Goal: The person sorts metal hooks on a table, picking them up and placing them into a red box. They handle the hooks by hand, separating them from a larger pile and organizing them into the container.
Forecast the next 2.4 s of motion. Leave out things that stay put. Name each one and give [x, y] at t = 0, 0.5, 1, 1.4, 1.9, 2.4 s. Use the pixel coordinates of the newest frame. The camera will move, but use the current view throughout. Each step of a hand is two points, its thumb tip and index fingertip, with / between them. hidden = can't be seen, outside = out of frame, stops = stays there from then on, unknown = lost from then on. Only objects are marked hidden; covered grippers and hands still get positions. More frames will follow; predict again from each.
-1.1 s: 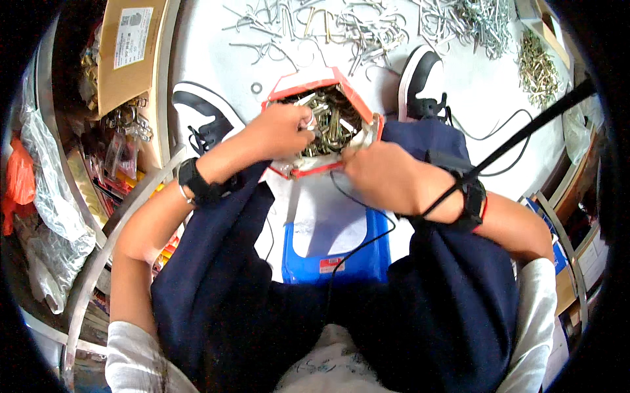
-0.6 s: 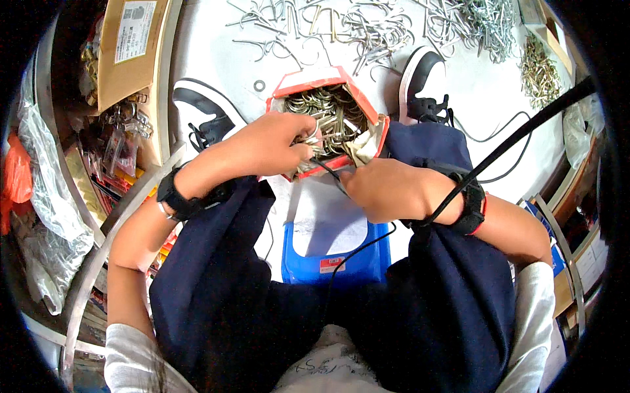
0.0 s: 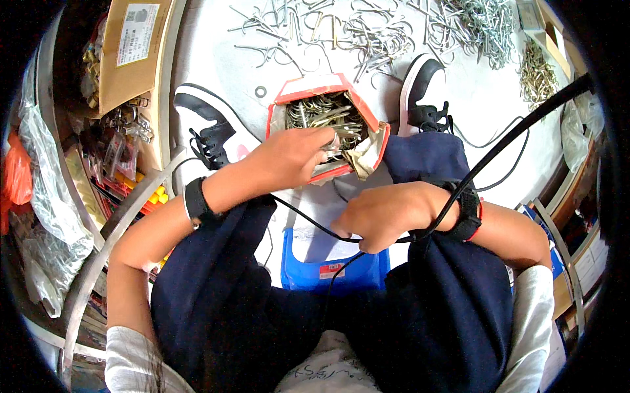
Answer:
silver metal hook: [330, 146] [306, 143] [295, 121] [296, 62] hidden hidden
left hand: [321, 158]/[327, 146] [300, 154]/[302, 141] [288, 135]/[298, 118] [286, 76]/[293, 66] [305, 106]/[320, 82] [297, 67]/[300, 64]
right hand: [365, 245]/[357, 232] [369, 241]/[356, 226] [370, 232]/[357, 217] [366, 220]/[357, 206] [362, 123]/[370, 96] [368, 122]/[365, 99]

